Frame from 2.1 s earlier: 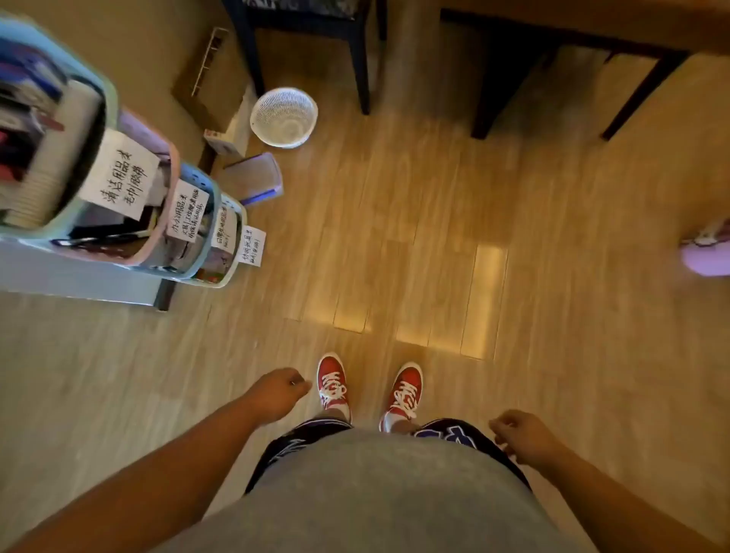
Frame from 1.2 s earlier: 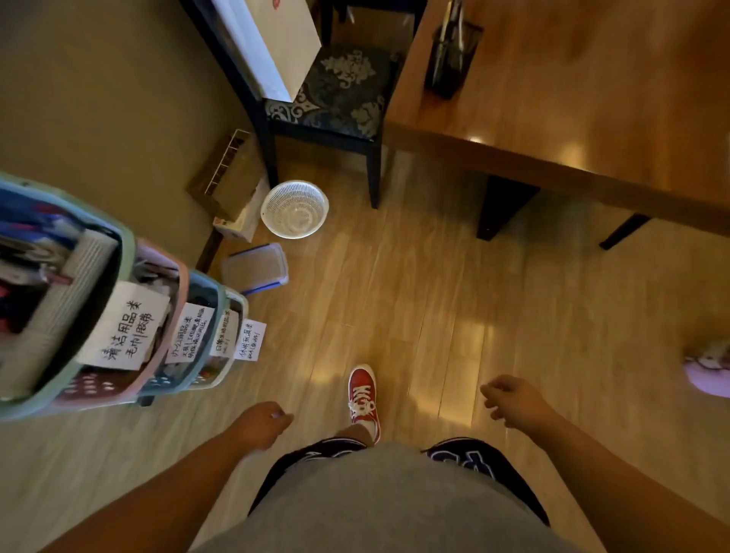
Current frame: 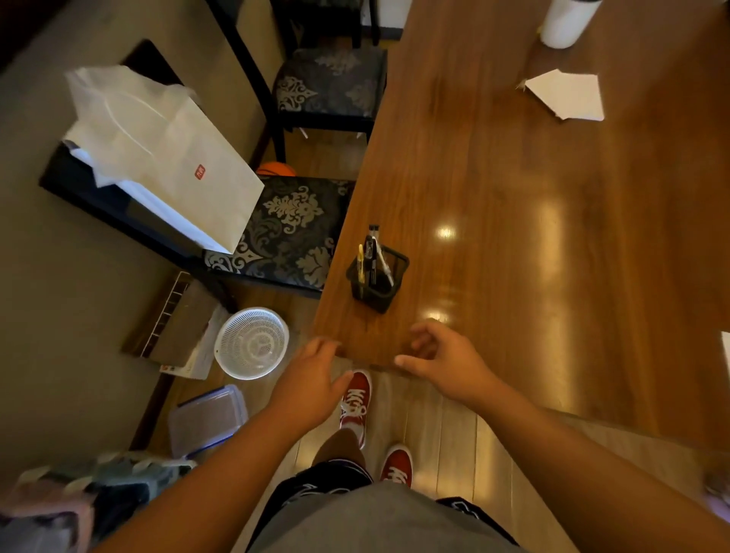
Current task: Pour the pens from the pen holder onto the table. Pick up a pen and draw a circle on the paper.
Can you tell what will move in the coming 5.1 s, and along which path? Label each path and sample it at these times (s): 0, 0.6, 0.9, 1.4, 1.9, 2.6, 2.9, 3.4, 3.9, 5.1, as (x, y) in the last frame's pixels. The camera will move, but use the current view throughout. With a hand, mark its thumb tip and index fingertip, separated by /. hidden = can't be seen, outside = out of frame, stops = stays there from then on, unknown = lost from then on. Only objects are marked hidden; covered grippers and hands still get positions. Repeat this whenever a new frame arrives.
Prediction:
black mesh pen holder: (378, 279) (379, 279) (409, 275) (471, 281) (472, 275) (476, 266) (482, 267) (490, 277) (473, 304) (371, 285)
bunch of assorted pens: (373, 258) (373, 259) (403, 256) (468, 250) (465, 245) (466, 240) (467, 240) (462, 229) stops
white pen: (383, 262) (382, 257) (414, 256) (476, 247) (476, 238) (478, 233) (478, 231) (483, 220) (487, 227) (487, 227)
left hand: (352, 370)/(343, 343) (359, 324)/(355, 269) (363, 310)/(362, 273) (403, 298)/(411, 249) (394, 294)/(407, 251) (403, 274)/(416, 244) (401, 273)/(415, 243) (399, 277)/(412, 246) (372, 296)/(384, 264) (475, 248)/(461, 236)
right hand: (396, 359)/(407, 330) (359, 291)/(383, 250) (389, 287)/(417, 254) (450, 267)/(492, 250) (453, 257)/(491, 248) (455, 249)/(496, 234) (460, 249)/(498, 240) (464, 257)/(501, 250) (451, 292)/(486, 270) (488, 257)/(494, 256)

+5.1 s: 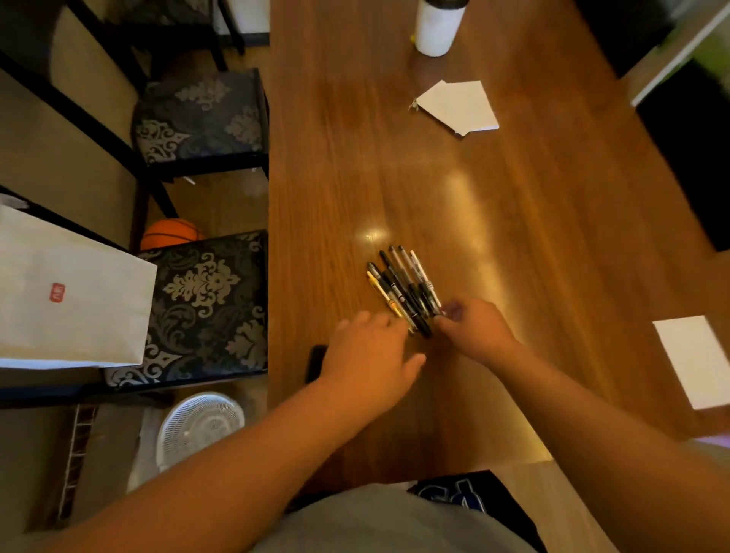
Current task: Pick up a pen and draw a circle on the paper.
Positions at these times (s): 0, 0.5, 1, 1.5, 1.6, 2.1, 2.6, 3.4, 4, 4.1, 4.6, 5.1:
white pen: (425, 282) (421, 266) (424, 262) (477, 290) (518, 322) outside outside outside (720, 319) (720, 321) (724, 317) outside
left hand: (426, 347)/(406, 326) (452, 385)/(440, 341) (449, 386)/(439, 340) (444, 390)/(434, 365) (450, 395)/(438, 375) (532, 409)/(519, 392) (671, 402)/(648, 386) (715, 391)/(705, 356) (717, 391)/(704, 360) stops
right hand: (436, 317)/(440, 314) (420, 276)/(426, 275) (422, 272)/(428, 279) (468, 301)/(480, 303) (503, 338)/(503, 339) outside/(725, 440) outside (711, 327)/(729, 325) (690, 328)/(701, 324) (690, 330)/(702, 325) (690, 323)/(707, 322) (697, 329)/(715, 328)

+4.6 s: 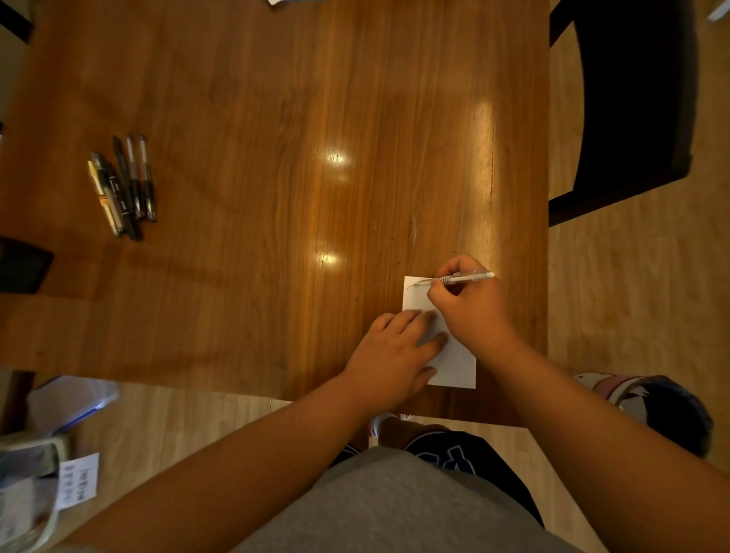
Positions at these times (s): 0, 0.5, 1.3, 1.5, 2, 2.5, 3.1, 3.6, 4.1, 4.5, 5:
white pen: (455, 278) (458, 289) (478, 294) (469, 290) (489, 283) (486, 286) (504, 292) (512, 294) (549, 304) (539, 292) (489, 239)
left hand: (433, 368)/(443, 329) (435, 369)/(442, 331) (444, 367)/(453, 331) (446, 366)/(454, 331) (448, 365)/(464, 324) (455, 361)/(470, 323) (461, 361)/(476, 324) (461, 361)/(476, 325) (461, 361)/(477, 323) (445, 305)/(449, 260) (393, 247)/(381, 196)
right hand: (430, 282)/(436, 281) (434, 290)/(440, 290) (453, 294)/(460, 294) (444, 292)/(455, 294) (462, 284)/(471, 283) (460, 287)/(470, 286) (480, 294)/(488, 293) (491, 294)/(496, 293) (552, 287)/(534, 305) (567, 229)/(525, 272) (494, 173)/(465, 211)

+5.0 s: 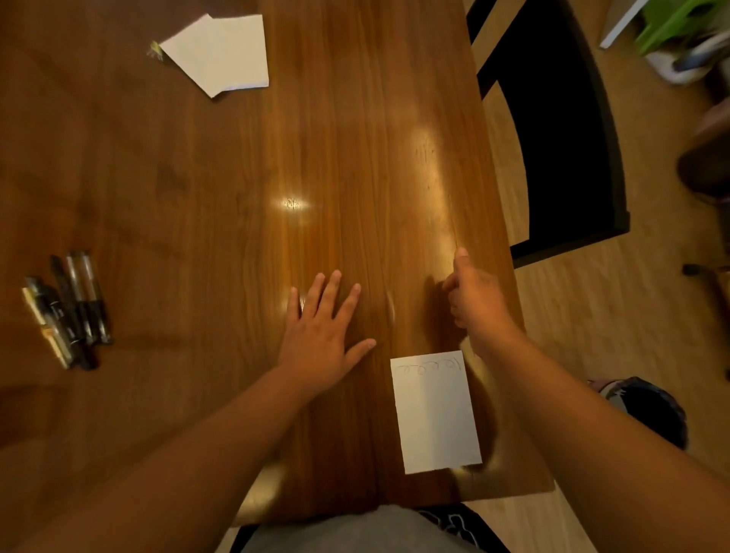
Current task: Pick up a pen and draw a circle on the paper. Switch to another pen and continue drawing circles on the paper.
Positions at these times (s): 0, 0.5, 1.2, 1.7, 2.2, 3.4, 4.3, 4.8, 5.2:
white pen: (466, 308) (421, 265) (441, 272) stops
clear pen with black grip: (97, 299) (97, 299) (97, 299) (97, 299) (97, 299) (92, 288) (181, 416) (267, 512) (403, 470)
pen cap with black clip: hidden hidden hidden hidden hidden hidden hidden (202, 512) (346, 481)
left hand: (375, 333)/(354, 280) (371, 335)/(353, 289) (364, 336)/(350, 289) (275, 492)/(272, 477) (115, 530)/(121, 515) (83, 427)/(65, 369) (71, 466)/(87, 428) (196, 538)/(218, 502) (359, 499)/(362, 478)
right hand: (460, 249)/(439, 285) (418, 265)/(424, 261) (442, 292)/(452, 287) (391, 444)/(395, 444) (240, 479)/(252, 480) (86, 291)/(93, 298) (165, 421)/(169, 430) (255, 501)/(248, 505) (393, 458)/(378, 467)

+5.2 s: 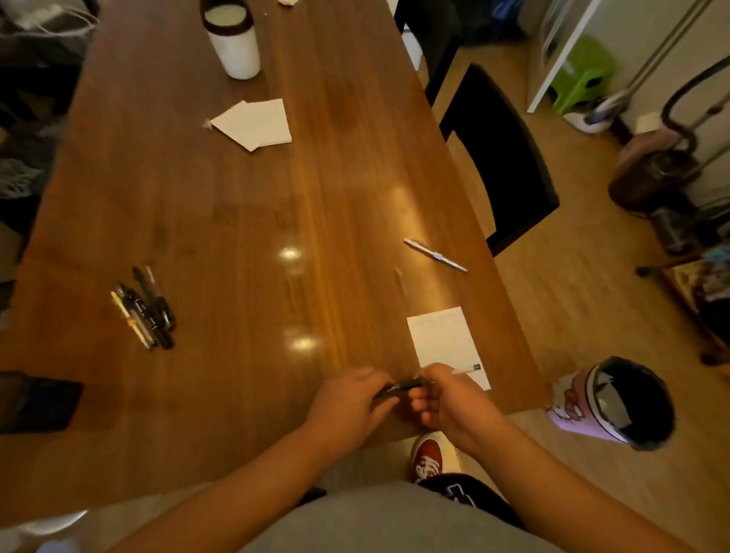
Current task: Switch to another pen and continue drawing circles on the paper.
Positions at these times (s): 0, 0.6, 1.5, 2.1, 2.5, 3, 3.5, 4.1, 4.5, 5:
clear pen with black grip: (428, 380) (490, 366) (462, 332) (516, 297) (467, 318) (449, 328) (447, 326) (453, 329) (459, 324) (469, 327)
pen cap with black clip: (386, 392) (457, 386) (433, 348) (390, 336) (441, 375) (453, 385) (455, 386) (456, 385) stops
left hand: (398, 396)/(398, 386) (469, 387)/(457, 374) (438, 346)/(427, 349) (390, 344)/(391, 356) (446, 374)/(441, 362) (452, 384)/(447, 371) (453, 386)/(446, 375) (454, 387)/(445, 374) (456, 382)/(448, 370) (462, 384)/(454, 370)
right hand: (419, 371)/(409, 382) (471, 359)/(477, 371) (441, 328)/(456, 336) (497, 294)/(498, 304) (451, 316)/(452, 317) (436, 331)/(443, 328) (434, 328)/(438, 325) (439, 333)/(447, 331) (446, 325)/(452, 323) (455, 329)/(463, 327)

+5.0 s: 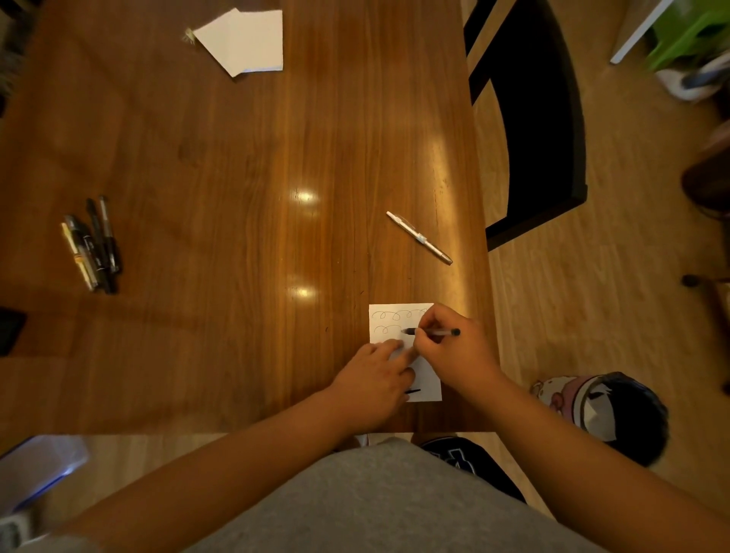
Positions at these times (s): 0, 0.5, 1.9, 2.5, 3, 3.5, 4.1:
clear pen with black grip: (431, 332) (431, 328) (457, 328) (458, 329) (482, 329) (499, 329) (456, 328)
pen cap with black clip: (412, 390) (416, 391) (435, 398) (437, 393) (436, 391) (421, 357) (398, 347)
left hand: (411, 390)/(409, 371) (417, 389)/(413, 371) (433, 397)/(431, 378) (436, 393)/(433, 375) (436, 390)/(430, 374) (426, 363)/(421, 351) (409, 352)/(408, 339)
right hand: (415, 331)/(422, 332) (414, 327)/(420, 328) (439, 325)/(443, 325) (440, 326)/(445, 326) (464, 323)/(463, 325) (490, 322)/(482, 329) (448, 321)/(435, 327)

